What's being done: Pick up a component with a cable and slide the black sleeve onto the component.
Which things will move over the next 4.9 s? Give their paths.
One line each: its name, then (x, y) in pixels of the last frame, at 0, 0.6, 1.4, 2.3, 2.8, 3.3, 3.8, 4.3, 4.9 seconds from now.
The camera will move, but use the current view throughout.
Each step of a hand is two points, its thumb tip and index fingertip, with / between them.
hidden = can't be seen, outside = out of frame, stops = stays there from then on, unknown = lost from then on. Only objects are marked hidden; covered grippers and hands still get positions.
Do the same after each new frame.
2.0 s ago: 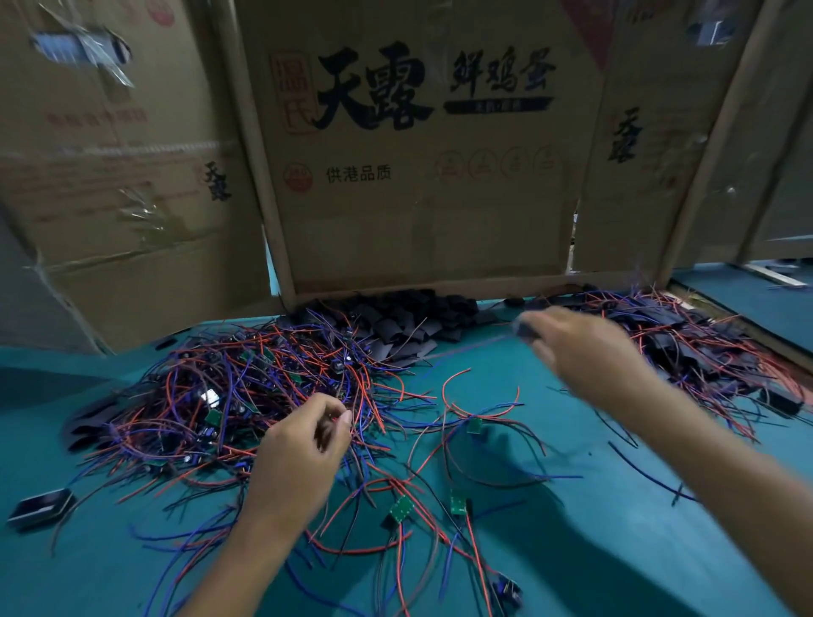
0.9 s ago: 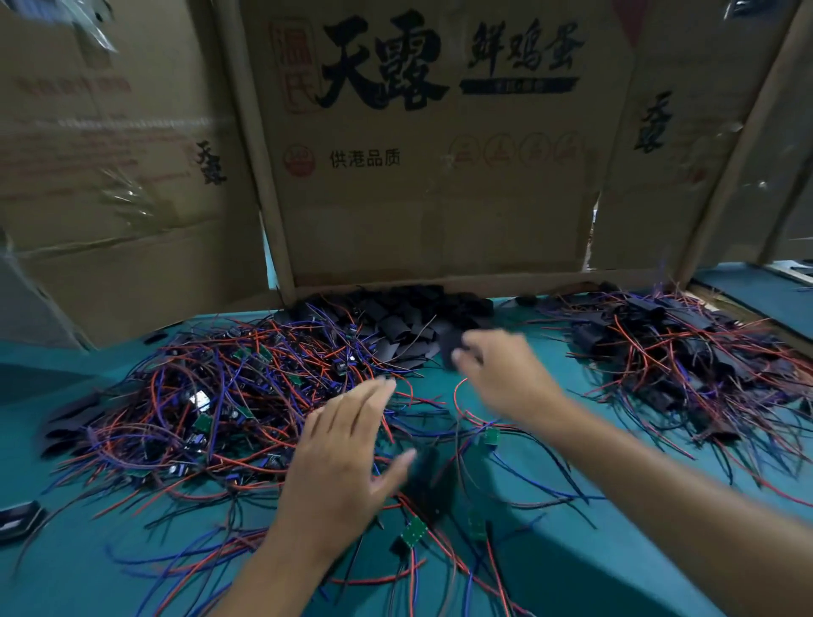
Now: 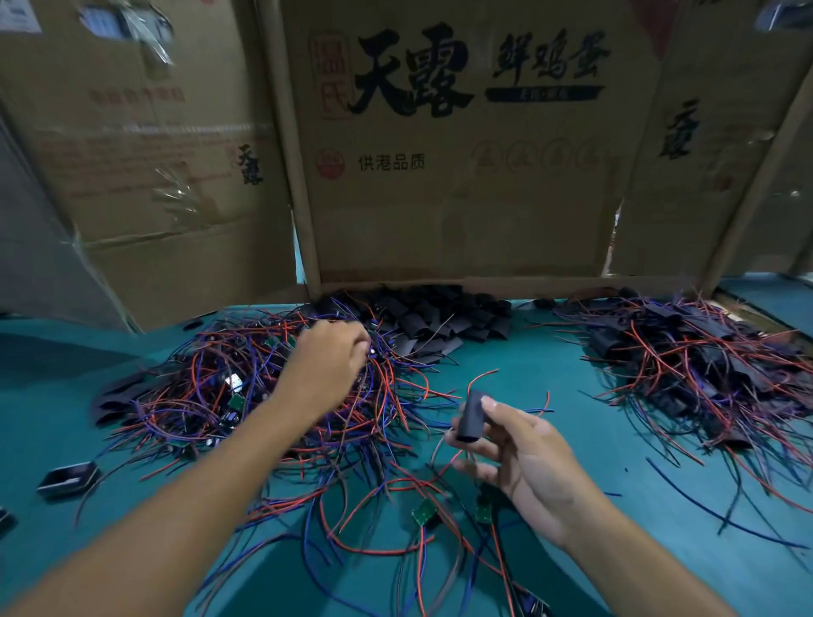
black sleeve: (471, 416) (477, 417) (460, 438) (498, 402) (489, 407) (453, 442) (462, 431) (462, 440) (639, 300)
small circuit board with wires: hidden (357, 331) (364, 408) (339, 403) (357, 415) (410, 435) (425, 426) (441, 437) (627, 299)
left hand: (370, 338)/(367, 349) (356, 326)/(343, 344) (397, 402)/(395, 418) (361, 395)/(363, 404) (382, 413)/(385, 416) (423, 450)/(416, 432) (422, 437)/(422, 428) (423, 449)/(444, 442) (387, 421)/(395, 416)
right hand: (478, 405)/(456, 412) (485, 399)/(461, 413) (454, 439)/(449, 426) (480, 418)/(487, 390) (474, 425)/(478, 389) (447, 462)/(435, 416) (452, 446)/(444, 402) (449, 452)/(440, 418) (634, 306)/(644, 303)

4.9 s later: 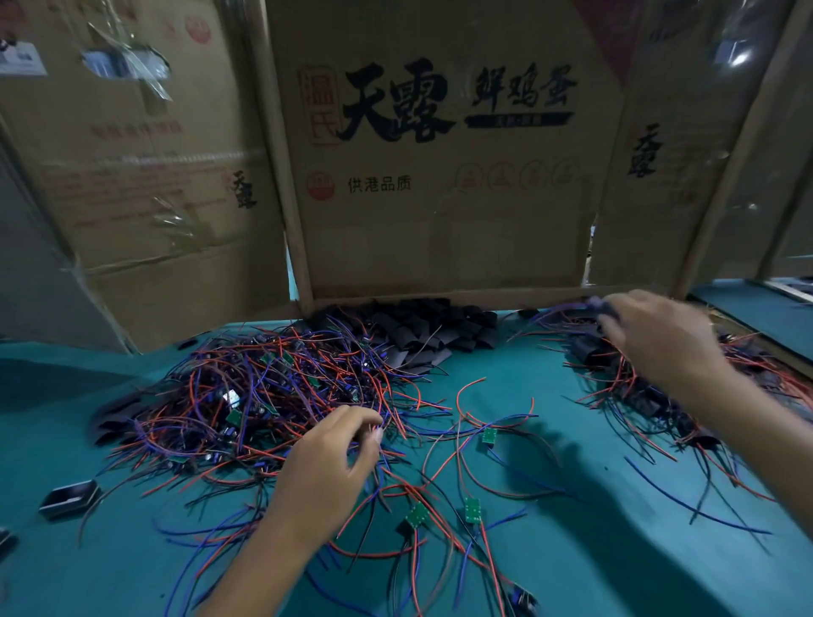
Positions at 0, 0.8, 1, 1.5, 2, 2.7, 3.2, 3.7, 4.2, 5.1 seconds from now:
black sleeve: (607, 309) (675, 332) stops
black sleeve: hidden (482, 333) (441, 407) (425, 475) (429, 492) (444, 465) (450, 463) (449, 463) (474, 430) (478, 424)
small circuit board with wires: hidden hidden hidden hidden hidden hidden (287, 343) (290, 358) (313, 312) (291, 407)
left hand: (380, 429)/(387, 424) (382, 441)/(380, 442) (432, 471)/(418, 415) (429, 448)/(420, 458) (409, 478)/(414, 449) (299, 356)/(297, 349) (288, 361)/(268, 341) (291, 379)/(284, 363) (335, 324)/(336, 302) (317, 397)/(325, 387)
right hand: (606, 315)/(615, 312) (470, 340)/(496, 323) (443, 370)/(427, 403) (422, 508)/(406, 434) (412, 519)/(400, 461) (426, 489)/(422, 444) (430, 487)/(426, 443) (428, 485)/(426, 443) (454, 452)/(459, 416) (452, 442)/(469, 416)

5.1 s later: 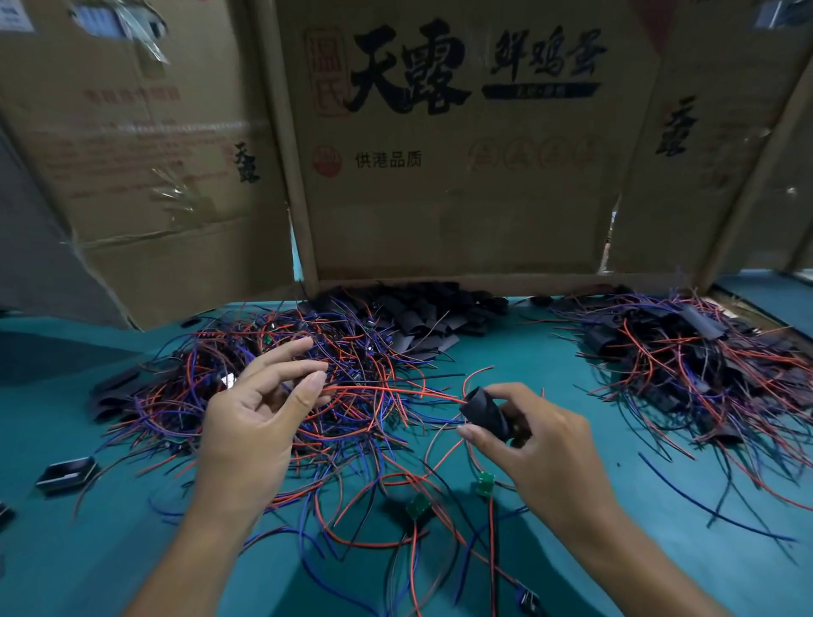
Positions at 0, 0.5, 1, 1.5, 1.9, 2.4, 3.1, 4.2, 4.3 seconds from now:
black sleeve: (486, 413) (494, 409) (496, 407) (498, 410) (456, 440) (454, 452) (455, 447) (686, 309) (686, 309)
small circuit board with wires: (290, 389) (311, 397) (312, 397) (313, 399) (388, 424) (417, 440) (435, 443) hidden hidden
left hand: (316, 380)/(325, 370) (330, 391)/(342, 382) (334, 394)/(347, 384) (335, 395)/(345, 386) (394, 435)/(414, 394) (425, 446)/(419, 433) (419, 441)/(429, 446) (377, 440)/(383, 427) (374, 440)/(380, 429)
right hand: (458, 432)/(477, 405) (464, 428)/(481, 395) (476, 420)/(495, 392) (473, 425)/(496, 398) (444, 461)/(452, 423) (426, 472)/(428, 437) (433, 454)/(425, 432) (509, 312)/(514, 307) (472, 329)/(479, 315)

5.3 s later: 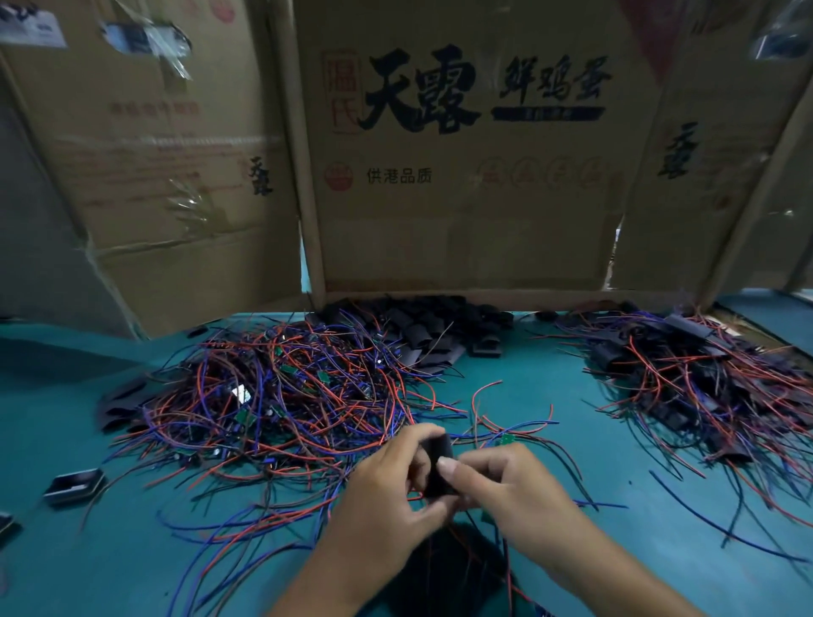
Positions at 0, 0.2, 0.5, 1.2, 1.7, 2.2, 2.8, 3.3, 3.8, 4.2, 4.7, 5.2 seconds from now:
black sleeve: (437, 466) (447, 465) (463, 447) (467, 440) (490, 420) (481, 417) (489, 402) (497, 394) (537, 364) (541, 361) (506, 436) (469, 436)
small circuit board with wires: hidden hidden hidden (332, 354) (326, 345) (342, 377) (444, 449) (498, 505) (524, 488) (479, 455) (283, 391) (306, 405)
left hand: (460, 498)/(451, 435) (469, 519)/(459, 433) (302, 386)/(312, 389) (348, 356)/(327, 349) (326, 359)/(325, 333) (345, 382)/(363, 358) (451, 458)/(454, 457) (525, 550)/(518, 556) (577, 562)/(567, 584) (556, 508)/(550, 554) (360, 374)/(374, 401) (365, 375)/(382, 400)
right hand: (434, 466)/(434, 499) (436, 477)/(421, 481) (450, 464)/(448, 463) (455, 460)/(451, 457) (474, 440)/(478, 429) (463, 444)/(466, 427) (478, 426)/(461, 406) (488, 407)/(469, 394) (533, 375)/(503, 357) (547, 367)/(510, 349) (496, 469)/(504, 440) (444, 459)/(466, 430)

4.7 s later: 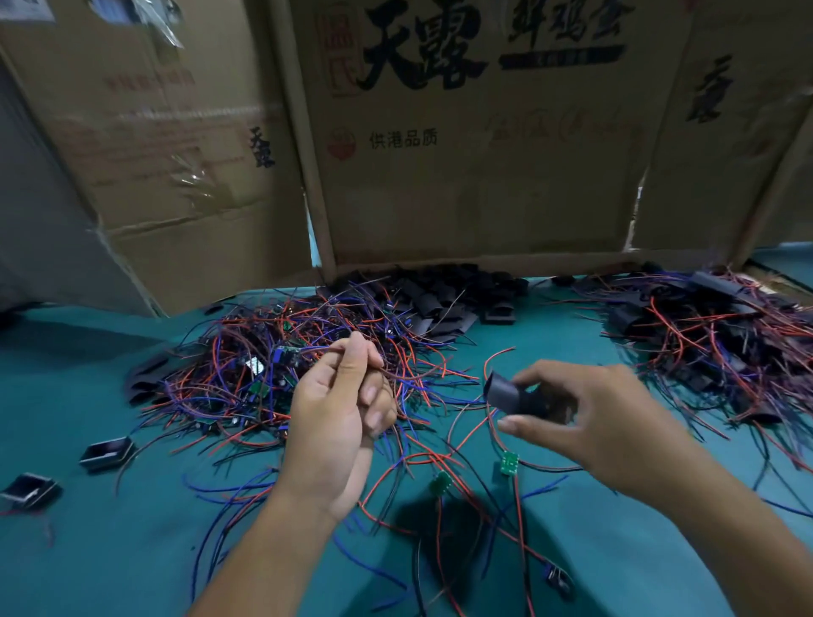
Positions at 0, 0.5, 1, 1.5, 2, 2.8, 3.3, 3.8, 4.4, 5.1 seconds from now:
black sleeve: (511, 397) (472, 397) (488, 385) (451, 421) (464, 427) (477, 410) (475, 412) (473, 415) (466, 428) (548, 337)
small circuit board with wires: (285, 356) (308, 370) (310, 369) (352, 395) (387, 404) (447, 407) (449, 411) (454, 412) (454, 428) (548, 337)
left hand: (360, 338)/(375, 364) (366, 340)/(383, 364) (383, 348)/(396, 376) (427, 374)/(454, 368) (475, 424)/(467, 371) (442, 406)/(439, 406) (442, 408)/(439, 404) (449, 411)/(450, 411) (452, 432)/(446, 421) (430, 410)/(441, 413)
right hand: (499, 429)/(509, 401) (447, 420)/(470, 392) (467, 399)/(486, 373) (449, 436)/(459, 411) (441, 443)/(438, 413) (464, 430)/(457, 387) (462, 439)/(459, 392) (462, 442)/(446, 379) (456, 443)/(435, 377) (550, 349)/(553, 345)

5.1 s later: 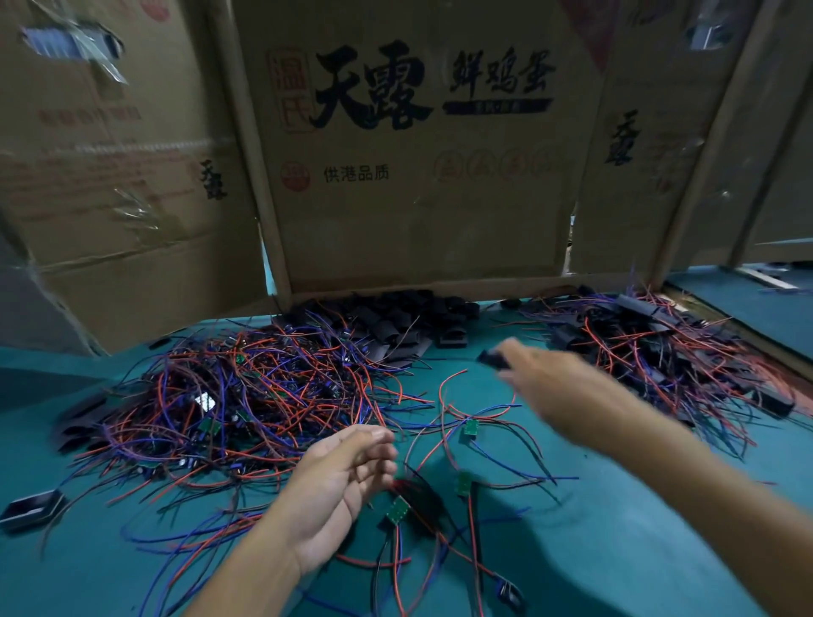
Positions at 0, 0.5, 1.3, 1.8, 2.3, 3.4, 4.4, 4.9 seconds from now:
black sleeve: (494, 360) (610, 282) hidden hidden hidden hidden hidden hidden
small circuit board with wires: (494, 360) (610, 282) hidden hidden hidden hidden hidden hidden
black sleeve: hidden hidden (459, 324) (411, 446) (428, 442) (456, 403) (448, 404) (435, 413)
small circuit board with wires: hidden hidden hidden hidden hidden (288, 290) (292, 362) (299, 362)
black sleeve: (452, 338) (452, 338) (458, 349) stops
left hand: (386, 437)/(396, 439) (366, 420)/(381, 428) (379, 428)/(385, 436) (420, 461)/(415, 428) (288, 364)/(298, 363) (289, 287)/(304, 281) (284, 362)/(301, 349) (291, 363)/(307, 349)
right hand: (496, 372)/(499, 367) (628, 284)/(627, 276) (452, 321)/(452, 323) (403, 468)/(403, 437) (422, 466)/(417, 433) (448, 426)/(450, 394) (443, 426)/(441, 397) (436, 437)/(430, 398)

